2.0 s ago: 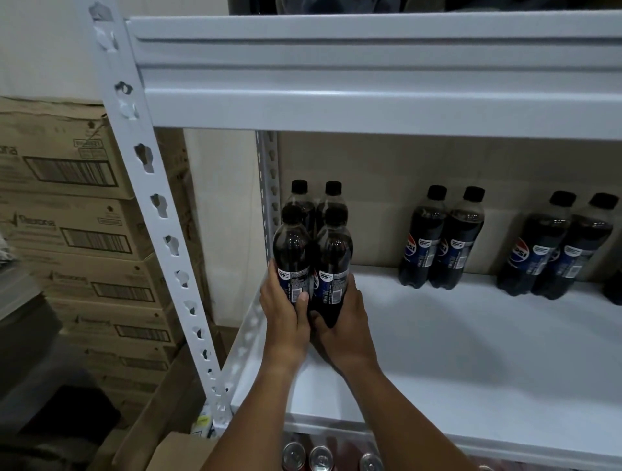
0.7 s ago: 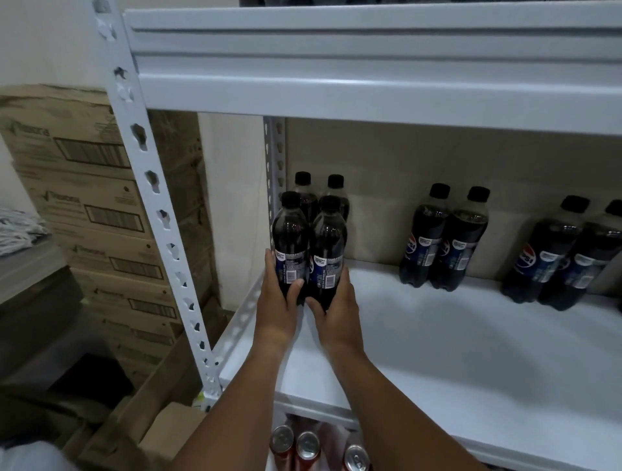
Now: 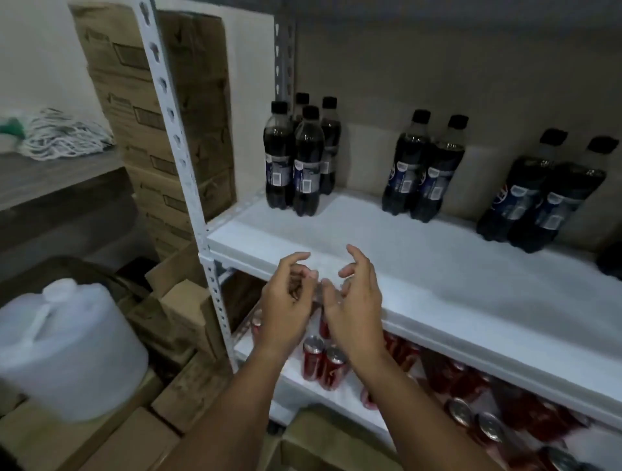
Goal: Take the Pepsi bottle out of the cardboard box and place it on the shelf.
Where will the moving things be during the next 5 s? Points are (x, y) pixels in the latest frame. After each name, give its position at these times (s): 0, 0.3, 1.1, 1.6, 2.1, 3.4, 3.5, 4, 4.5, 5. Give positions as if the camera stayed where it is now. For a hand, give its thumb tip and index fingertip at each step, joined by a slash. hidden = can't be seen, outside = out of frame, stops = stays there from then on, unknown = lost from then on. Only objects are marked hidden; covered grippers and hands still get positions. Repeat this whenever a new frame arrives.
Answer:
small Pepsi bottle: hidden hidden outside outside (331, 445) (214, 179) (215, 179) (222, 174) (237, 167) (236, 165)
small Pepsi bottle: hidden hidden outside outside (363, 458) (246, 191) (245, 190) (253, 187) (273, 182) (276, 180)
left hand: (313, 274)/(311, 258) (334, 390)/(335, 378) outside outside (336, 423)/(346, 395) (224, 136)/(238, 107) (227, 134)/(241, 107) (238, 195)/(212, 148) (250, 187)/(224, 141) (251, 184)/(222, 138)
right hand: (328, 278)/(349, 246) (350, 394)/(356, 370) outside outside (360, 428)/(373, 424) (247, 125)/(277, 135) (248, 123)/(279, 134) (231, 209)/(282, 184) (251, 202)/(297, 183) (253, 196)/(300, 182)

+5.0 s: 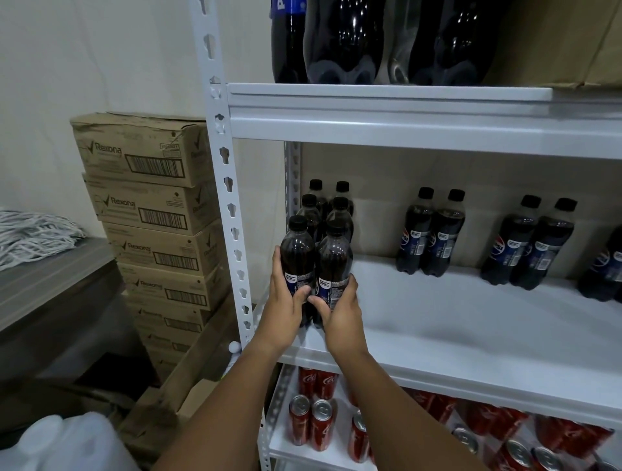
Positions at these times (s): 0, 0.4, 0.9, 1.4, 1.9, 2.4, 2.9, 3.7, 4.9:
left hand: (306, 282)/(278, 246) (307, 291)/(277, 255) (305, 307)/(278, 270) (305, 309)/(276, 271) (307, 310)/(275, 274) (389, 376)/(389, 363) outside outside outside
right hand: (308, 293)/(345, 269) (311, 317)/(347, 276) (313, 325)/(345, 285) (312, 327)/(345, 285) (314, 332)/(352, 287) (426, 388)/(435, 374) outside outside outside

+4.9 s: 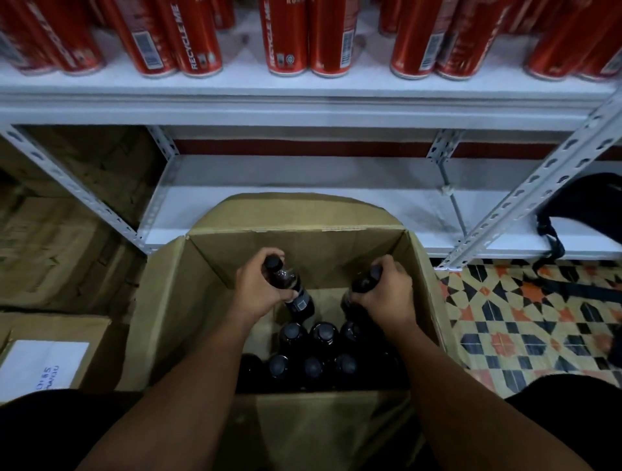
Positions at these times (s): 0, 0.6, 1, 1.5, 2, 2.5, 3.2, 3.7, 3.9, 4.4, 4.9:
small Pepsi bottle: (290, 289) (307, 226) outside hidden hidden hidden hidden hidden hidden hidden hidden
small Pepsi bottle: (362, 290) (349, 211) hidden hidden hidden hidden hidden hidden hidden hidden hidden
left hand: (298, 299)/(285, 260) (326, 237)/(312, 204) outside unknown
right hand: (351, 298)/(371, 270) (334, 229)/(353, 211) outside unknown

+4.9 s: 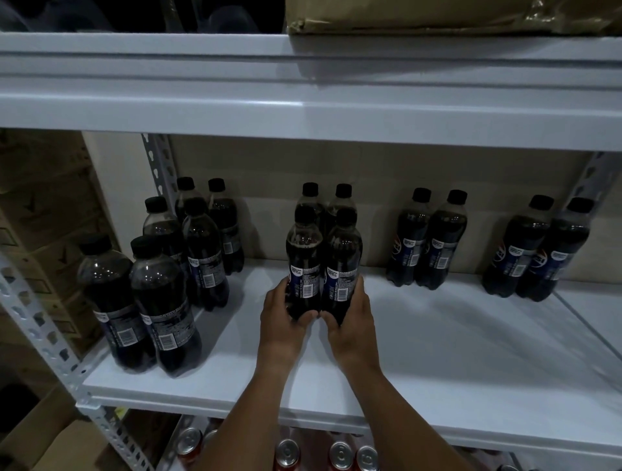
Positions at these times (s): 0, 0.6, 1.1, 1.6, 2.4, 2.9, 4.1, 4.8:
small Pepsi bottle: (305, 264) (305, 226) stops
small Pepsi bottle: (341, 267) (346, 230) stops
left hand: (316, 313)/(297, 277) (317, 317)/(285, 283) (344, 435)/(340, 410) outside outside outside outside outside
right hand: (325, 312)/(356, 276) (328, 322)/(369, 287) (354, 433)/(366, 393) outside outside outside outside outside

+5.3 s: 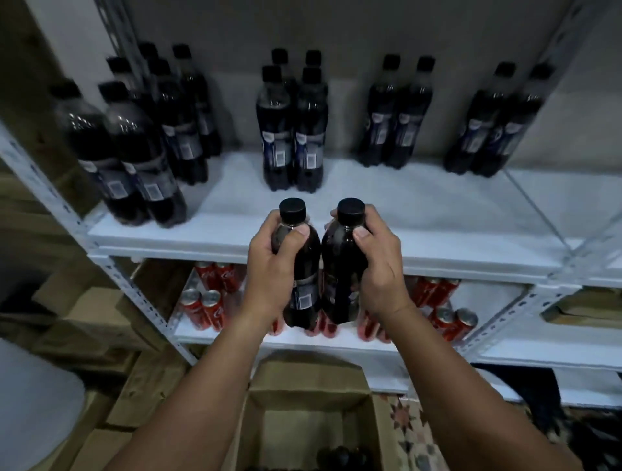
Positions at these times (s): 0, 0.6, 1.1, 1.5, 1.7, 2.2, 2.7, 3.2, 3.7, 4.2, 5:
small Pepsi bottle: (297, 264) (274, 201) (274, 181) (273, 180) (272, 181) (271, 178) (263, 176) stops
small Pepsi bottle: (344, 262) (317, 204) (311, 182) (309, 182) (310, 182) (311, 180) (304, 178) stops
left hand: (306, 227)/(308, 226) (276, 137)/(278, 152) (274, 123)/(276, 128) (272, 124)/(274, 131) (272, 125)/(273, 137) (273, 125)/(274, 130) (271, 127)/(242, 106) (289, 225)/(277, 207) (327, 376)/(329, 364) (336, 443)/(338, 432) outside/(344, 448)
right hand: (359, 228)/(340, 219) (331, 149)/(315, 161) (319, 129)/(308, 146) (317, 129)/(302, 132) (317, 133)/(301, 132) (313, 125)/(304, 125) (327, 143)/(319, 138) (318, 218)/(328, 204) (343, 375)/(343, 375) (349, 450)/(345, 441) (361, 455)/(358, 450)

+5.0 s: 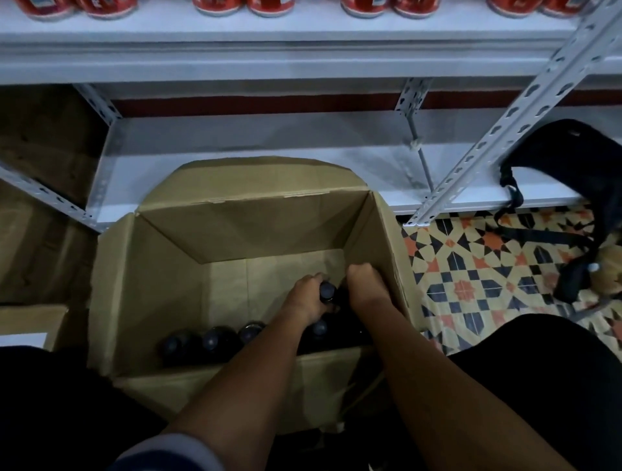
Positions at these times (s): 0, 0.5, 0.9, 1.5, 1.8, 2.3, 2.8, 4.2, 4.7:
small Pepsi bottle: (327, 296) (315, 280) (309, 279) (292, 222) (295, 85) hidden hidden hidden hidden
small Pepsi bottle: (347, 294) (338, 278) (338, 277) (341, 221) (367, 98) hidden hidden hidden hidden
left hand: (336, 309)/(328, 279) (330, 289)/(318, 262) (324, 289)/(308, 256) (318, 205)/(293, 168) (334, 42)/(287, 1) unknown
right hand: (355, 280)/(350, 276) (341, 276)/(341, 259) (333, 288)/(340, 257) (332, 226)/(352, 177) (323, 101)/(395, 33) unknown

